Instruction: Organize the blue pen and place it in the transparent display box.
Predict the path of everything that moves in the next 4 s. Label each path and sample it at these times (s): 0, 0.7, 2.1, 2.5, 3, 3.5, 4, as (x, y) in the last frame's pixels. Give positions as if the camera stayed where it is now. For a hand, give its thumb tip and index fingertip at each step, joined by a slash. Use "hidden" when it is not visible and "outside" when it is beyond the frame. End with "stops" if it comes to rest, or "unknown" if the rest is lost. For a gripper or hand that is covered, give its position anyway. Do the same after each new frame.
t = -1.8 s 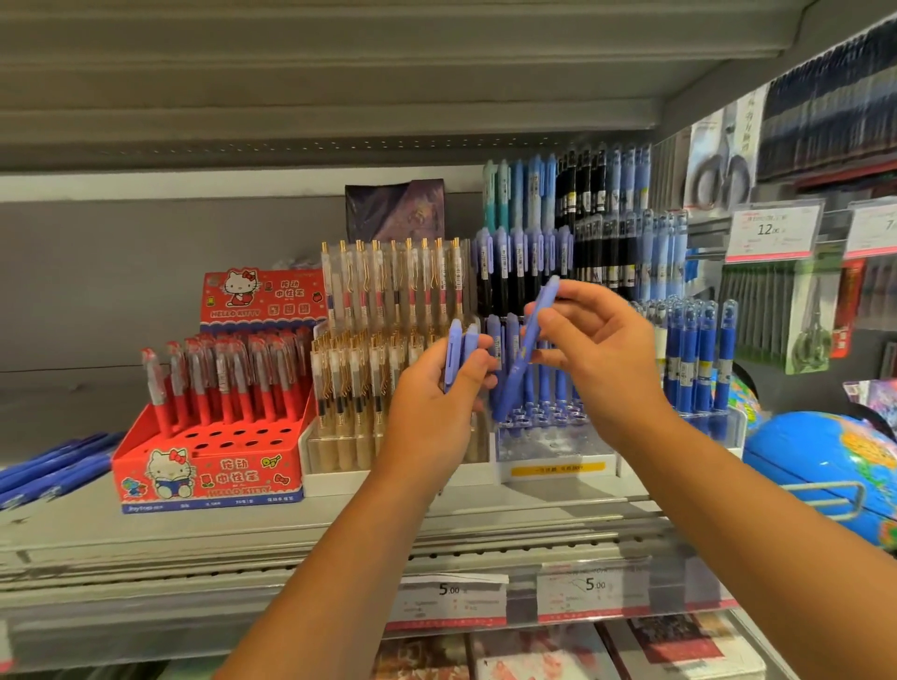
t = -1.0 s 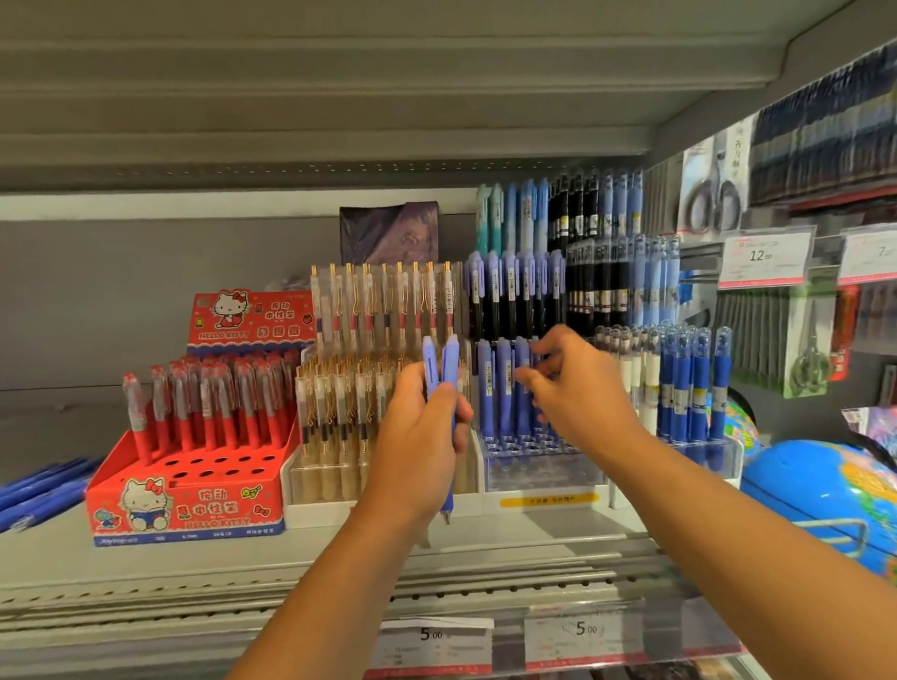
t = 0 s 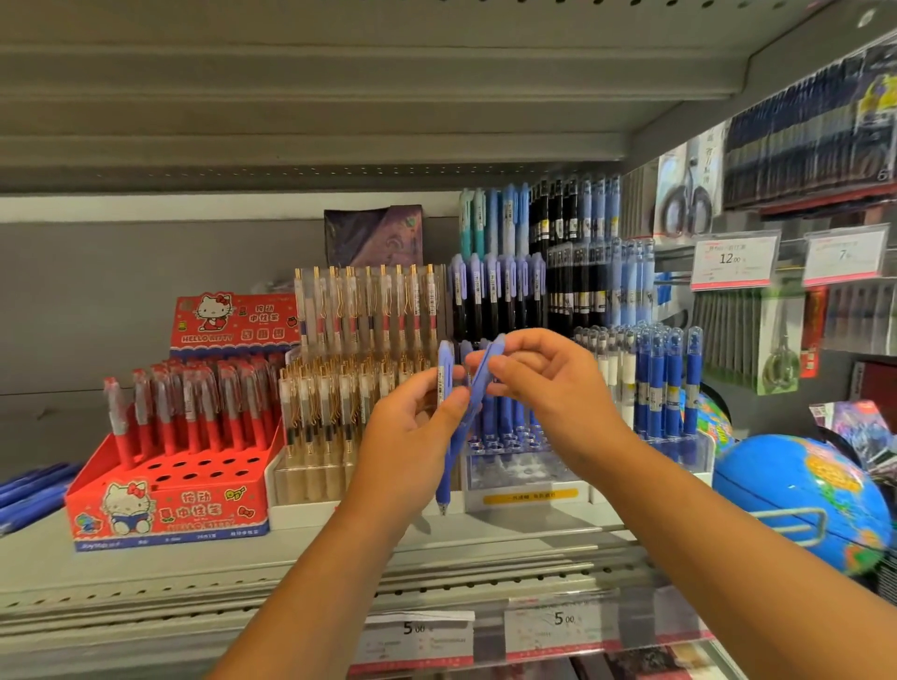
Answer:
blue pen: (472, 400) (529, 368) hidden hidden hidden hidden hidden
blue pen: (444, 423) (456, 421) (479, 426) (543, 355) (540, 385) (539, 388) hidden
left hand: (464, 385)/(476, 363) (474, 395)/(468, 357) (507, 419)/(493, 359) (498, 379)/(495, 314) (490, 393)/(501, 313) (486, 391)/(499, 315) (415, 430)/(412, 370)
right hand: (492, 362)/(490, 351) (527, 333)/(535, 314) (477, 384)/(486, 359) (561, 319)/(567, 294) (544, 347)/(542, 331) (542, 369)/(546, 339) (470, 437)/(459, 401)

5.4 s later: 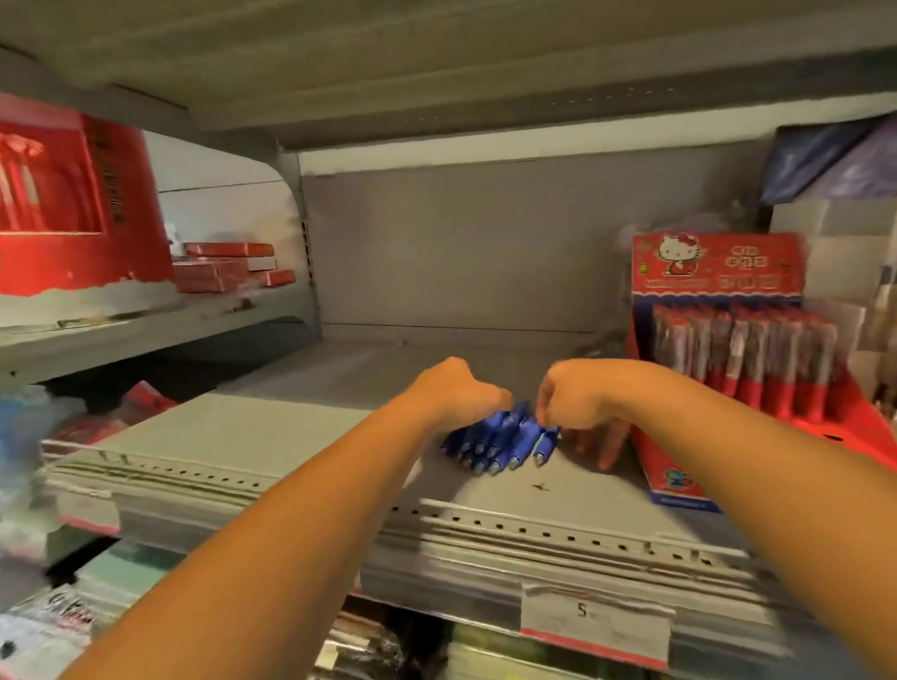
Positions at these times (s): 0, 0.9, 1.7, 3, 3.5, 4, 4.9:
bunch of blue pens: (498, 439) (521, 433) (576, 352) outside outside outside outside
blue pen: hidden (561, 428) (753, 332) outside outside outside outside
left hand: (512, 406)/(480, 417) (503, 439)/(524, 406) (606, 386)/(599, 354) outside outside outside outside
right hand: (554, 421)/(553, 430) (566, 421)/(568, 430) (720, 329)/(718, 305) outside outside outside outside

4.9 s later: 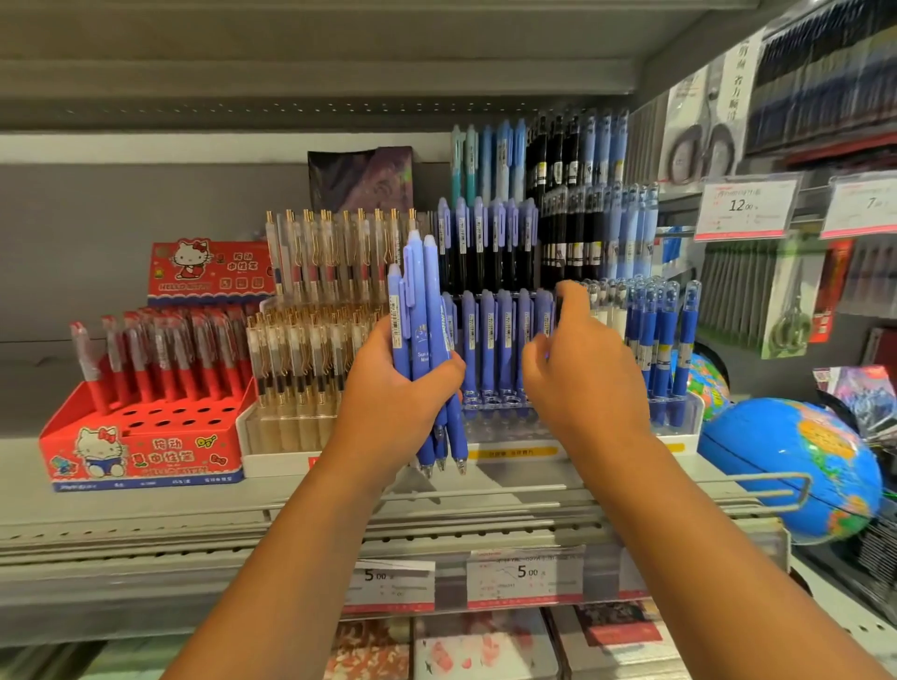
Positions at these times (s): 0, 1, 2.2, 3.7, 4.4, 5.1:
bunch of blue pens: (426, 351) (409, 354) (429, 361) (413, 351) (427, 359) (441, 365)
blue pen: hidden hidden (455, 351) (484, 346) (484, 351) hidden
blue pen: hidden hidden hidden hidden (454, 345) (469, 362)
left hand: (458, 350)/(442, 327) (441, 335)/(418, 313) (462, 355)/(464, 348) (447, 348)/(437, 327) (456, 355)/(453, 338) (473, 359)/(468, 341)
right hand: (543, 332)/(562, 276) (513, 296)/(533, 257) (466, 328)/(450, 301) (484, 308)/(500, 298) (464, 328)/(474, 307) (466, 346)/(479, 329)

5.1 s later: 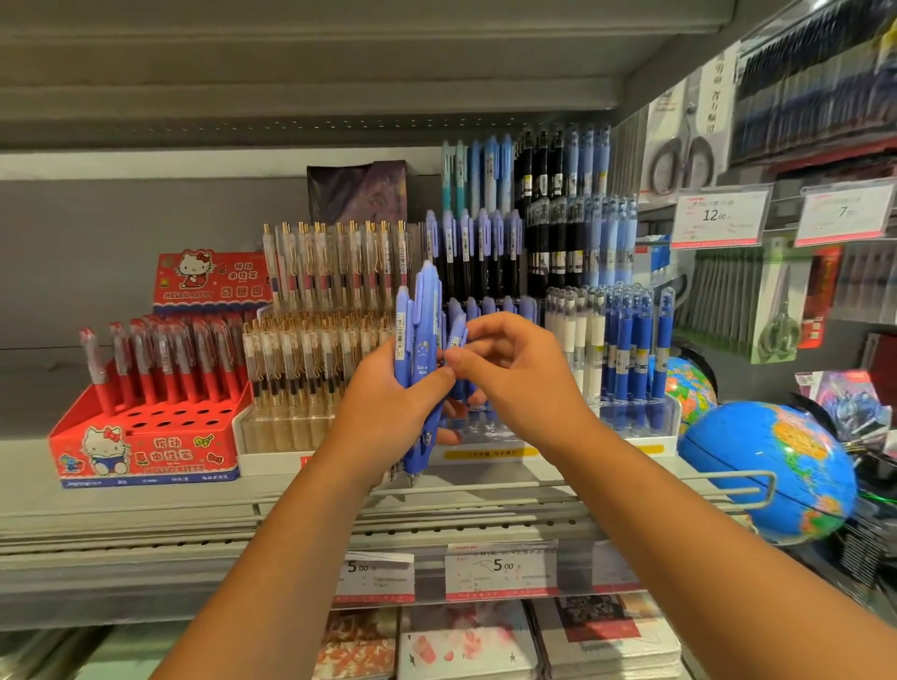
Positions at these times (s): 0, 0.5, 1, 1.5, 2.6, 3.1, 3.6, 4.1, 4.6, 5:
bunch of blue pens: (423, 367) (401, 362) (407, 362) (410, 365) (427, 378) (421, 373) (420, 368) (423, 371) (430, 373) (412, 371)
blue pen: (450, 365) (491, 342) (484, 344) (490, 353) hidden hidden hidden hidden hidden hidden
blue pen: hidden hidden hidden hidden (489, 345) (507, 323) (513, 350) (510, 352) hidden hidden
blue pen: hidden hidden hidden hidden hidden hidden hidden (443, 384) (455, 382) (492, 349)
left hand: (453, 362)/(449, 345) (430, 354)/(432, 340) (434, 348)/(425, 332) (438, 351)/(434, 329) (454, 370)/(451, 333) (446, 356)/(449, 334) (443, 352)/(443, 328) (447, 356)/(449, 340) (462, 364)/(462, 338) (440, 357)/(443, 341)
right hand: (447, 350)/(460, 333) (518, 302)/(520, 276) (493, 306)/(495, 275) (475, 328)/(479, 303) (500, 309)/(503, 290) (508, 295)/(519, 250) (499, 328)/(509, 299) (488, 342)/(496, 309) (462, 346)/(459, 326) (498, 309)/(523, 280)

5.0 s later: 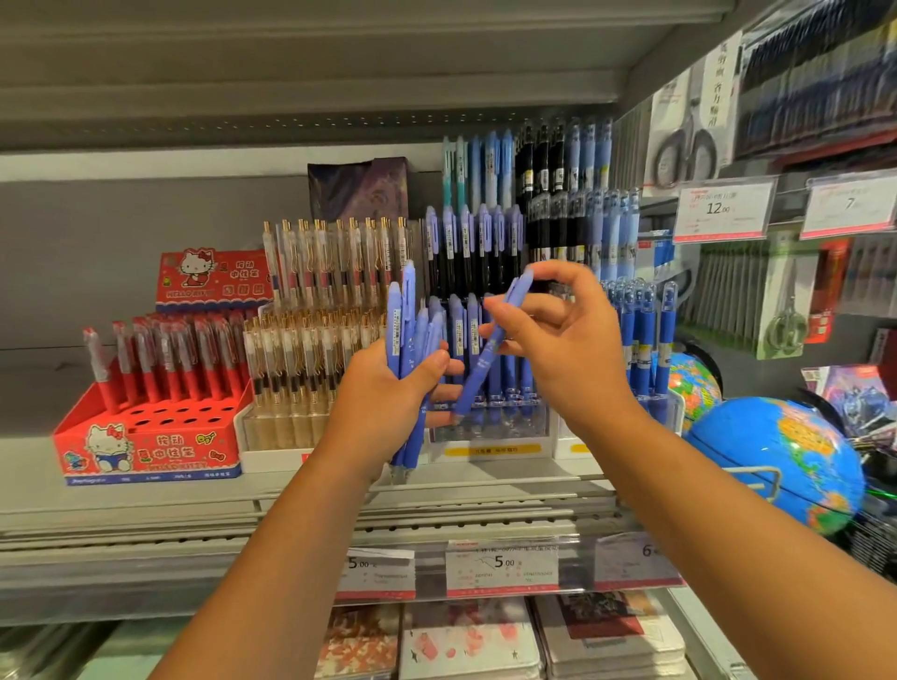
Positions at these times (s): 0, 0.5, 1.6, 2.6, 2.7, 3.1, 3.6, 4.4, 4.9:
bunch of blue pens: (412, 367) (418, 368) (413, 365) (408, 350) (412, 349) (405, 355) (413, 351) (420, 358) (391, 335)
blue pen: (492, 345) (515, 334) (525, 345) hidden hidden hidden hidden hidden hidden
blue pen: hidden hidden hidden (540, 311) (543, 314) (533, 347) (531, 351) hidden hidden
blue pen: hidden hidden hidden hidden hidden hidden (428, 344) (439, 358) (460, 348)
left hand: (441, 353)/(443, 337) (447, 356)/(450, 339) (436, 344)/(442, 326) (431, 331)/(448, 337) (434, 334)/(450, 337) (425, 349)/(440, 335) (428, 340)/(445, 334) (438, 346)/(454, 328) (412, 331)/(430, 335)
right hand: (498, 305)/(524, 275) (491, 302)/(514, 271) (509, 325)/(510, 288) (555, 272)/(575, 233) (552, 278)/(571, 237) (530, 307)/(533, 273) (552, 327)/(535, 300) (446, 322)/(444, 301) (483, 299)/(490, 281)

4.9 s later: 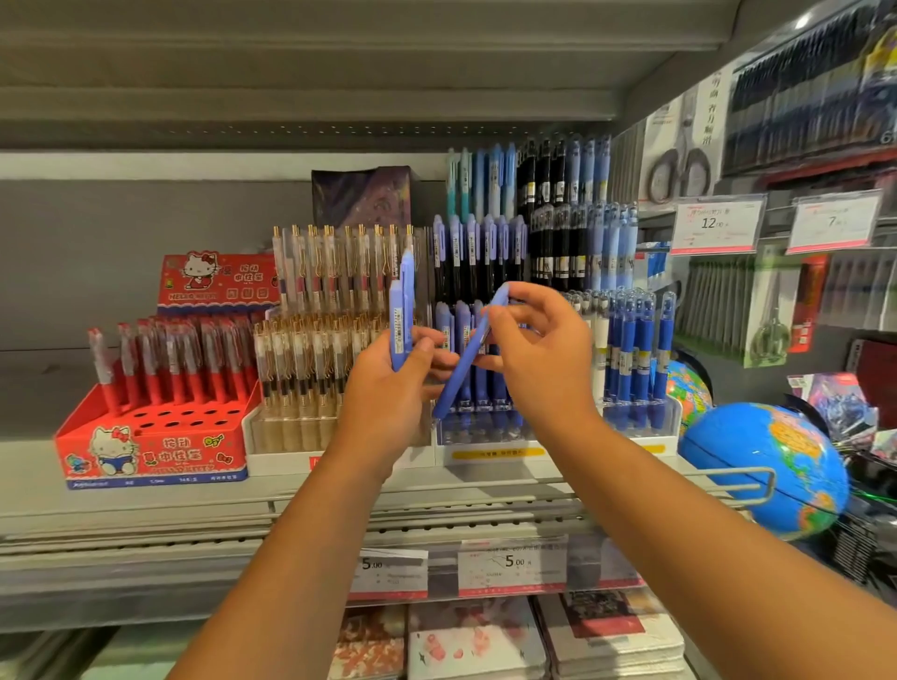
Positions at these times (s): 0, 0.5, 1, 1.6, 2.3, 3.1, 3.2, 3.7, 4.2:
blue pen: hidden hidden hidden (446, 329) (473, 343) (471, 357) (479, 359) (485, 355) hidden
blue pen: hidden hidden hidden (409, 347) (413, 355) (439, 361) (440, 360) (449, 365) (491, 385)
left hand: (423, 336)/(441, 341) (420, 332)/(423, 334) (427, 341)/(440, 352) (447, 347)/(445, 362) (430, 355)/(447, 359) (438, 336)/(442, 334) (440, 333)/(443, 331) (454, 343)/(455, 336) (493, 377)/(491, 365)
right hand: (493, 306)/(500, 289) (462, 309)/(466, 291) (446, 330)/(453, 320) (449, 296)/(467, 292) (498, 309)/(516, 280) (472, 334)/(473, 306) (470, 342)/(469, 317) (498, 325)/(488, 300) (499, 332)/(515, 317)

